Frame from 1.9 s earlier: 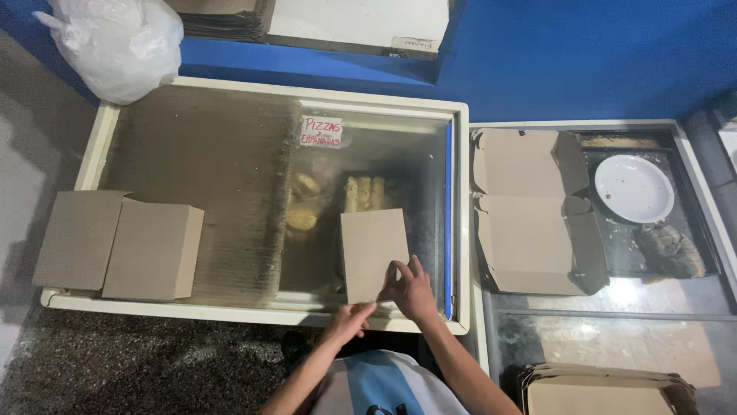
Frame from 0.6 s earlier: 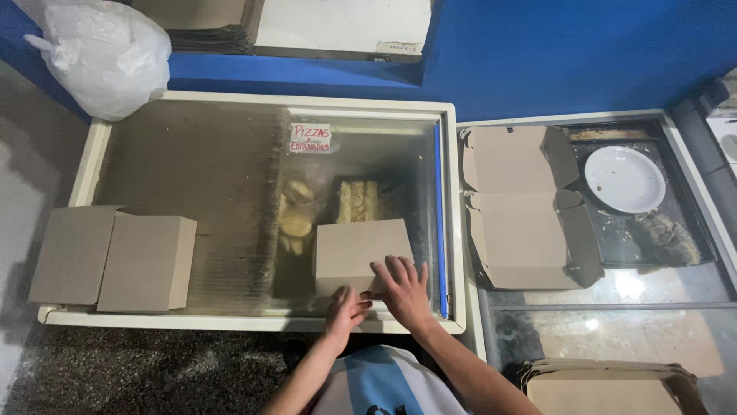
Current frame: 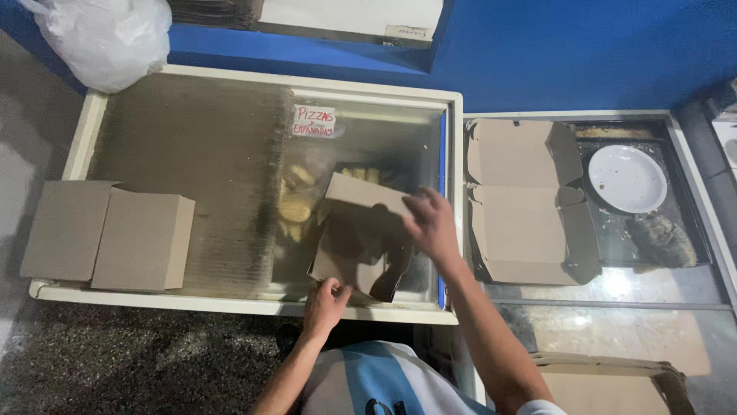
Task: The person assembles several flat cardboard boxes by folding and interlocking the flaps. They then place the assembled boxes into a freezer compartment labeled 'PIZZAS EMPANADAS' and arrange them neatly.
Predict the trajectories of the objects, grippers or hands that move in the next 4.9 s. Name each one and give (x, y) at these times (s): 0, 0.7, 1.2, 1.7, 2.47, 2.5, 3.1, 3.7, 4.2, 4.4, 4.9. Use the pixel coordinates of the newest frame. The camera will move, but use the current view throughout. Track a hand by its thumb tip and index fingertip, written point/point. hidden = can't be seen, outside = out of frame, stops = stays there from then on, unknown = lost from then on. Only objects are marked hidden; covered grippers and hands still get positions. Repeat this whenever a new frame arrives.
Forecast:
brown cardboard clamshell box: (365, 236) (362, 233) (353, 229) (351, 229) (347, 228) (347, 228) (338, 237) (348, 228) (350, 226) (352, 230) (358, 235)
left hand: (349, 284)/(340, 287) (354, 290)/(331, 289) (365, 290)/(353, 289) (382, 280)/(378, 292) (396, 253)/(379, 254) (398, 251)/(379, 251) (375, 255)/(376, 261) (382, 252)/(372, 260) (292, 253)/(292, 247) (316, 253)/(309, 245) (320, 258)/(317, 248)
right hand: (403, 218)/(405, 197) (417, 207)/(435, 200) (393, 291)/(394, 275) (390, 295)/(390, 283) (393, 271)/(393, 268) (393, 269)/(394, 265) (390, 252)/(383, 246) (392, 243)/(393, 241) (372, 244)/(370, 243) (322, 257)/(324, 250) (325, 253)/(326, 252)

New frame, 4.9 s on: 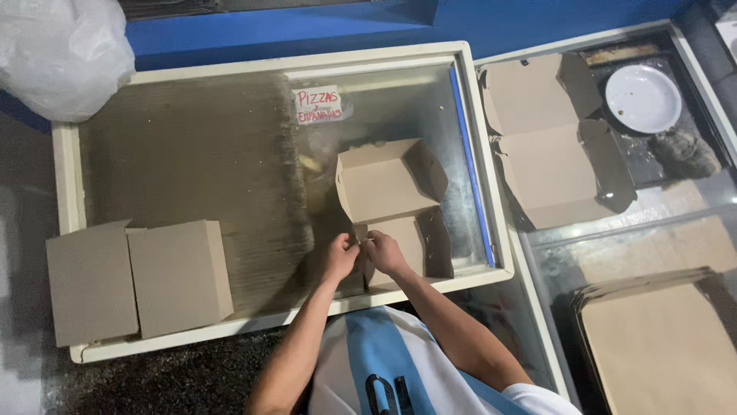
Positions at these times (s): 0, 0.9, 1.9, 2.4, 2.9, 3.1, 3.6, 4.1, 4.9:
left hand: (362, 247)/(354, 237) (357, 261)/(345, 243) (354, 292)/(352, 268) (355, 271)/(332, 245) (340, 263)/(331, 233) (332, 256)/(334, 223) (323, 232)/(328, 231) (357, 271)/(354, 258) (341, 265)/(338, 265)
right hand: (367, 240)/(365, 238) (358, 240)/(363, 228) (365, 280)/(368, 270) (362, 273)/(352, 262) (420, 269)/(432, 249) (424, 271)/(428, 246) (439, 244)/(434, 226) (393, 281)/(388, 272) (368, 263)/(367, 263)

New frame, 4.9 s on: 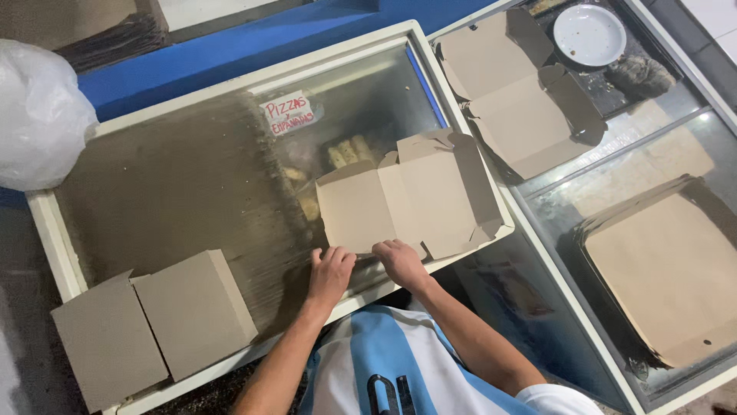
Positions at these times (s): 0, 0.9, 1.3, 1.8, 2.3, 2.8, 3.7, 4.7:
brown cardboard clamshell box: (403, 201) (403, 200) (405, 203) (409, 208) (402, 212) (403, 215) (472, 136) (507, 104)
left hand: (352, 264)/(349, 264) (342, 265)/(347, 263) (336, 226)/(335, 238) (326, 183)/(331, 175) (312, 178)/(314, 174) (325, 209)/(308, 207) (352, 159)/(337, 151) (522, 142)/(506, 129)
right hand: (377, 255)/(375, 255) (368, 254)/(368, 253) (369, 270)/(371, 267) (352, 189)/(342, 175) (348, 182)/(348, 185) (427, 184)/(445, 160) (576, 181)/(571, 171) (546, 162)/(543, 166)

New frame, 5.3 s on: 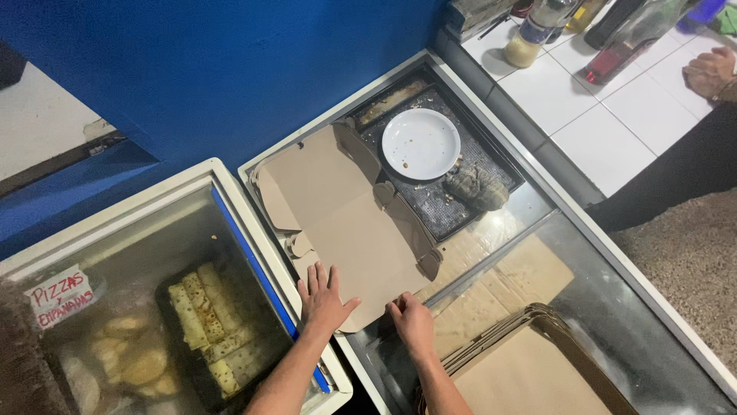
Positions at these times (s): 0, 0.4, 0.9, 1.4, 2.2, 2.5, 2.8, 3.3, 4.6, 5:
brown cardboard clamshell box: (343, 227) (349, 212) stops
brown cardboard clamshell box: outside outside outside outside outside outside outside (196, 396) (190, 393) (199, 383)
left hand: (360, 298)/(333, 266) (343, 340)/(337, 325) outside outside outside outside outside outside outside outside
right hand: (391, 306)/(400, 313) (377, 324)/(391, 336) (255, 410)/(282, 410) outside outside outside outside outside (201, 383)/(201, 357) (223, 362)/(251, 320)

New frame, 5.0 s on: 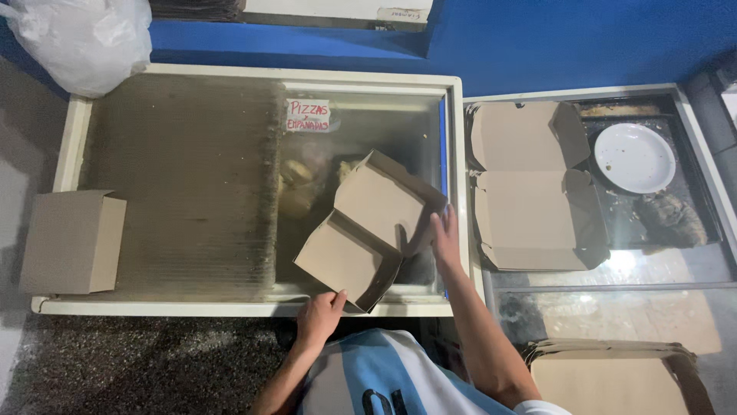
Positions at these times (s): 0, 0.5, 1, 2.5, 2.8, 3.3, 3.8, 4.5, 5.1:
brown cardboard clamshell box: (368, 231) (377, 229) (375, 234) (369, 236) (370, 238) (376, 236) (380, 240) (388, 238) (387, 239)
left hand: (345, 292)/(329, 314) (384, 308)/(368, 311) (384, 284)/(374, 292) (403, 260)/(401, 268) (399, 258)/(396, 270) (402, 260)/(399, 269) (403, 266)/(401, 278) (403, 272)/(394, 280) (409, 273)/(405, 277)
right hand: (435, 215)/(450, 204) (395, 288)/(397, 288) (396, 305)/(401, 297) (417, 260)/(417, 253) (417, 258)/(416, 256) (419, 263)/(410, 259) (415, 270)/(417, 267) (422, 275)/(419, 273) (422, 281)/(420, 268)

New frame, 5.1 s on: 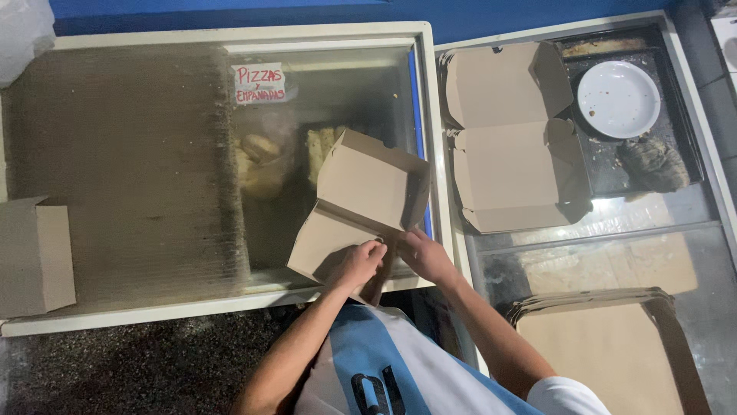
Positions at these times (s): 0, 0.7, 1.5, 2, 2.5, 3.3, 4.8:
brown cardboard clamshell box: (360, 214) (360, 217) (346, 212) (342, 210) (331, 214) (330, 209) (344, 219)
left hand: (387, 247)/(384, 250) (370, 265)/(374, 253) (380, 262)/(375, 257) (323, 275)/(319, 271) (344, 271)/(333, 272) (314, 274)/(320, 264) (314, 256)/(310, 260)
right hand: (401, 253)/(398, 240) (380, 297)/(387, 303) (425, 271)/(428, 248) (407, 262)/(421, 245) (342, 298)/(346, 299) (333, 281)/(335, 267) (331, 271)/(336, 270)

